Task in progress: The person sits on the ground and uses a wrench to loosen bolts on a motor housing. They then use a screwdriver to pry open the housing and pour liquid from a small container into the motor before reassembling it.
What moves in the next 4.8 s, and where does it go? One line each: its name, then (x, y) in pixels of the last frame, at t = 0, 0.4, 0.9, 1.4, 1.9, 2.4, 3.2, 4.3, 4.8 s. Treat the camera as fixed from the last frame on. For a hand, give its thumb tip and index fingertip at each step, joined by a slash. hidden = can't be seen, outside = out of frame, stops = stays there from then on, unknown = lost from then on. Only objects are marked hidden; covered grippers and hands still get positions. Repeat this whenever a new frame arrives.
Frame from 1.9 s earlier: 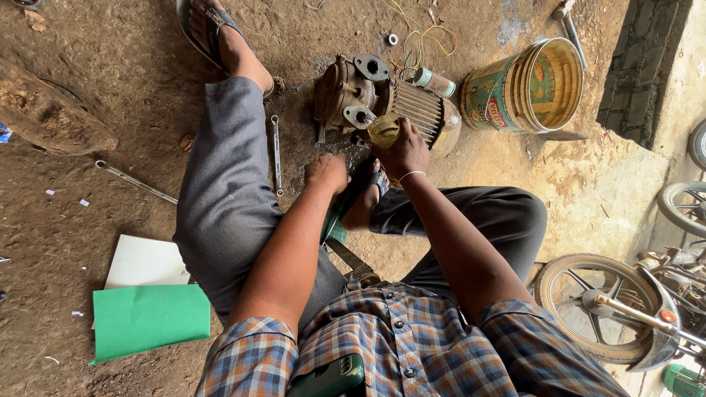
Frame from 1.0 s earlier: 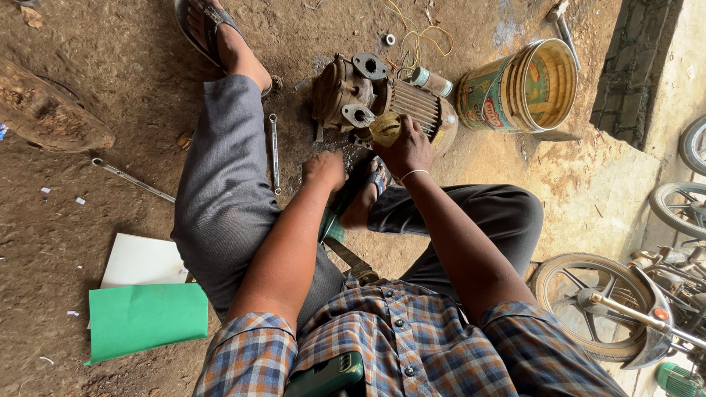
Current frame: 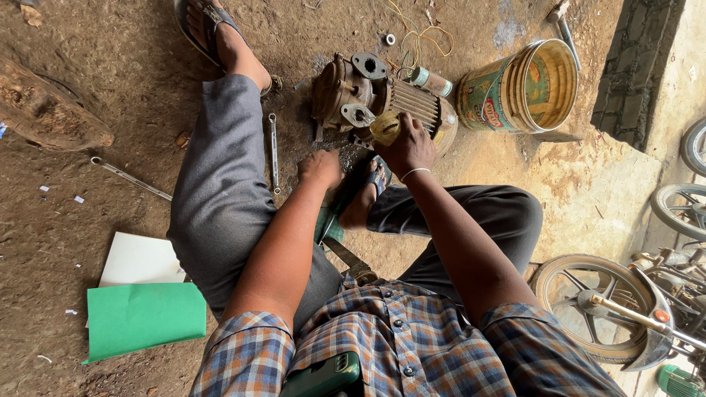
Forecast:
small yellowish plastic container: (385, 128) (385, 126) (378, 126) (379, 126) (379, 162) (475, 110) (517, 81) hidden hidden
left hand: (339, 174)/(331, 161) (337, 175)/(331, 161) (341, 177)/(332, 163) (337, 178)/(332, 167) (368, 146)/(354, 159) (333, 154)/(331, 136) (339, 159)/(342, 138) (341, 35)/outside (324, 3)/outside
right hand: (372, 145)/(401, 115) (371, 144)/(399, 114) (366, 144)/(393, 112) (363, 144)/(393, 113) (367, 172)/(399, 140) (483, 112)/(488, 114) (527, 89)/(528, 94) (377, 105)/(401, 105) (370, 102)/(400, 95)

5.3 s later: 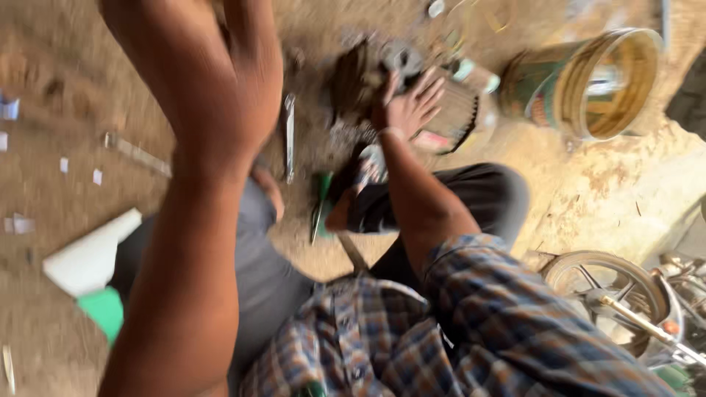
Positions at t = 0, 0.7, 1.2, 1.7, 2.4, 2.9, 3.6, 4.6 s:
left hand: outside outside (299, 6)/(278, 6) (255, 27)/(247, 54) outside outside outside outside
right hand: (397, 83)/(436, 81) (396, 69)/(436, 68) (396, 78)/(435, 76) (395, 81)/(433, 79) (390, 69)/(430, 67) stops

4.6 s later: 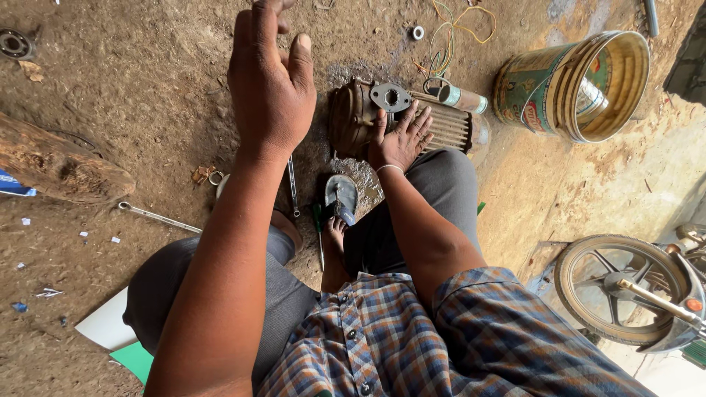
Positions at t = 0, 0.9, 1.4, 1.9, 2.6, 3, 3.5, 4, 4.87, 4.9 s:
left hand: (303, 35)/outside (320, 42)/(310, 8) (324, 39)/outside (325, 32)/outside (322, 38)/(317, 6) (322, 40)/(318, 10) (325, 43)/(320, 18) (330, 40)/(328, 19) (337, 38)/(335, 22) (337, 39)/(336, 22)

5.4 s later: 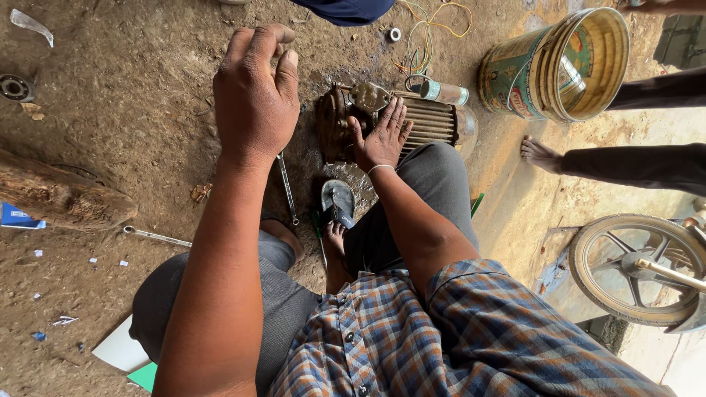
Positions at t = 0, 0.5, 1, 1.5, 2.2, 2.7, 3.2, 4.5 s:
left hand: (293, 49)/(290, 40) (291, 51)/(290, 40) (292, 53)/(289, 42) (293, 52)/(290, 40) (281, 53)/(275, 41) (278, 52)/(273, 43) (284, 57)/(278, 48) (284, 61)/(276, 46)
right hand: (352, 118)/(397, 98) (351, 118)/(398, 99) (367, 113)/(406, 107) (373, 114)/(408, 108) (371, 113)/(406, 104) (371, 112)/(401, 101) (369, 111)/(391, 104) (369, 111)/(386, 104)

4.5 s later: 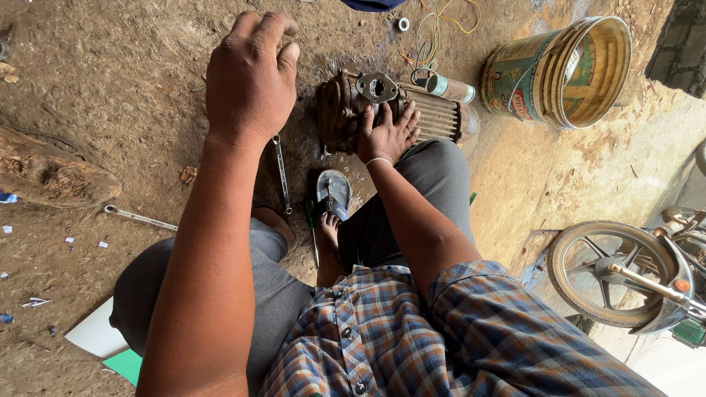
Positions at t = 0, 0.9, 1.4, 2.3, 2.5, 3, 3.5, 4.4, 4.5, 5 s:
left hand: (298, 46)/(291, 30) (296, 45)/(290, 34) (300, 50)/(292, 38) (306, 45)/(299, 33) (309, 36)/(300, 26) (315, 40)/(308, 28) (316, 45)/(309, 30) (317, 45)/(311, 30) stops
right hand: (369, 108)/(385, 102) (369, 107)/(385, 102) (367, 107)/(384, 102) (363, 107)/(384, 101) (371, 105)/(388, 98) (382, 106)/(399, 98) (370, 105)/(398, 96) (367, 104)/(386, 96) stops

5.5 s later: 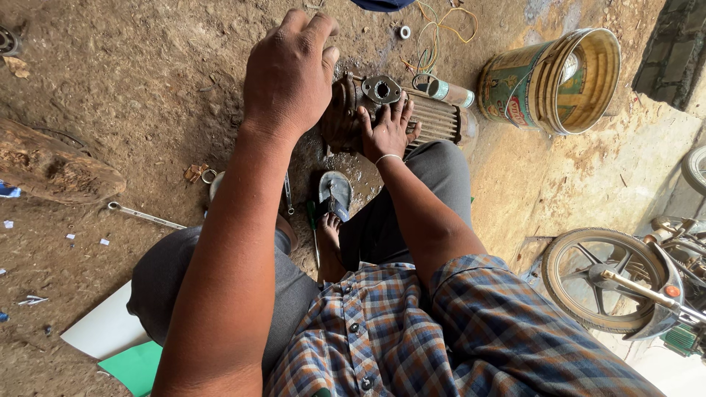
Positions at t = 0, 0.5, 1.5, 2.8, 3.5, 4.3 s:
right hand: (362, 110)/(386, 105) (368, 109)/(390, 104) (373, 107)/(405, 98) (378, 108)/(397, 100) (372, 108)/(386, 105) (364, 110)/(387, 98)

